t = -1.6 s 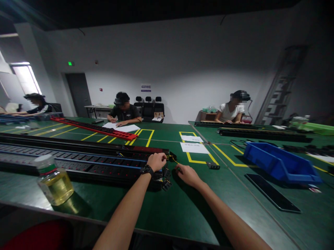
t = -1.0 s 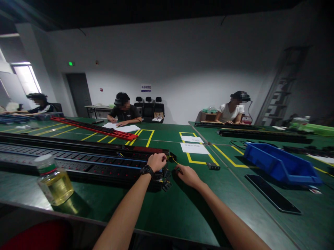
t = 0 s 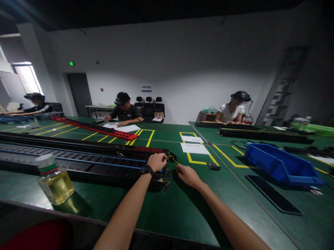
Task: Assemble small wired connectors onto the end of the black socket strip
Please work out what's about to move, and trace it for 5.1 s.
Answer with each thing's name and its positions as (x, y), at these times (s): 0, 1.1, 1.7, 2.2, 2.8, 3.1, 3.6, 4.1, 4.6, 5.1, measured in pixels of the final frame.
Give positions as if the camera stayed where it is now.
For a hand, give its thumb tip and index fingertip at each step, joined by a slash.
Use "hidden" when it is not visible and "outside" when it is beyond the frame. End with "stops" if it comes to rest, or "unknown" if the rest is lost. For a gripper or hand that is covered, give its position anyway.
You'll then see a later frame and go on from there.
small black connector block: (214, 167) (214, 167) (214, 167) (214, 167) (202, 168) (196, 169) (187, 169) (184, 167) (195, 166) (192, 166)
right hand: (179, 172)/(176, 171) (179, 172)/(176, 171) (179, 172)/(176, 170) (184, 165)/(181, 165) (209, 162)/(209, 162) (204, 164)/(204, 166) (196, 162)/(197, 164) (189, 165)/(189, 164) (195, 166)/(192, 166) (190, 170)/(192, 170)

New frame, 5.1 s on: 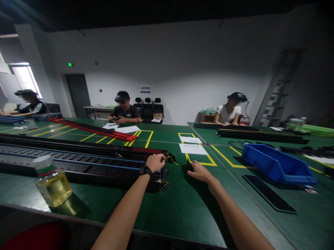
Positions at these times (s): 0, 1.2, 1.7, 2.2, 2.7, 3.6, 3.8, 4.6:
small black connector block: (190, 167) (170, 162) (169, 161) (168, 160) (167, 161) (167, 160) (167, 160) hidden
right hand: (188, 170)/(190, 171) (170, 163)/(169, 164) (168, 162)/(165, 161) (166, 159)/(164, 163) (168, 157)/(166, 164) (167, 158)/(163, 160) stops

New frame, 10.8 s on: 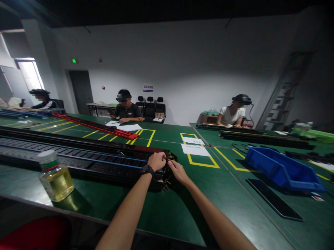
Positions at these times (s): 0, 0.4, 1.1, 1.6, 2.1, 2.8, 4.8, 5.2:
right hand: (168, 161)/(165, 160) (168, 161)/(165, 160) (168, 161)/(165, 160) (168, 161)/(165, 160) (168, 161)/(165, 160) (168, 162)/(165, 160) (195, 161)/(195, 164) (199, 166)/(198, 169)

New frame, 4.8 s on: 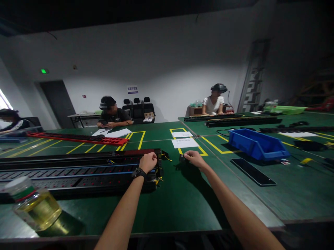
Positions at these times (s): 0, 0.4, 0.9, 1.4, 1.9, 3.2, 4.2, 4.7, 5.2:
small black connector block: (182, 158) (185, 163) stops
small wired connector: (158, 181) (158, 181) (155, 181) (156, 181) (157, 181) (193, 163) hidden hidden hidden
right hand: (184, 154)/(185, 157) (189, 159)/(189, 162) (161, 182)/(156, 177) (164, 181)/(157, 182) (162, 182)/(156, 184) (194, 154)/(196, 159) (178, 156)/(177, 156) (160, 175)/(156, 170) (176, 158)/(173, 158)

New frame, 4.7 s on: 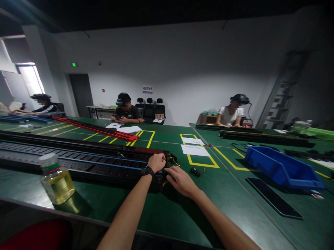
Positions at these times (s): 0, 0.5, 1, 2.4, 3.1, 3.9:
right hand: (168, 176)/(163, 171) (186, 163)/(182, 162) (203, 162)/(199, 161) (164, 163)/(164, 166) (188, 163)/(188, 157) (178, 161)/(175, 160)

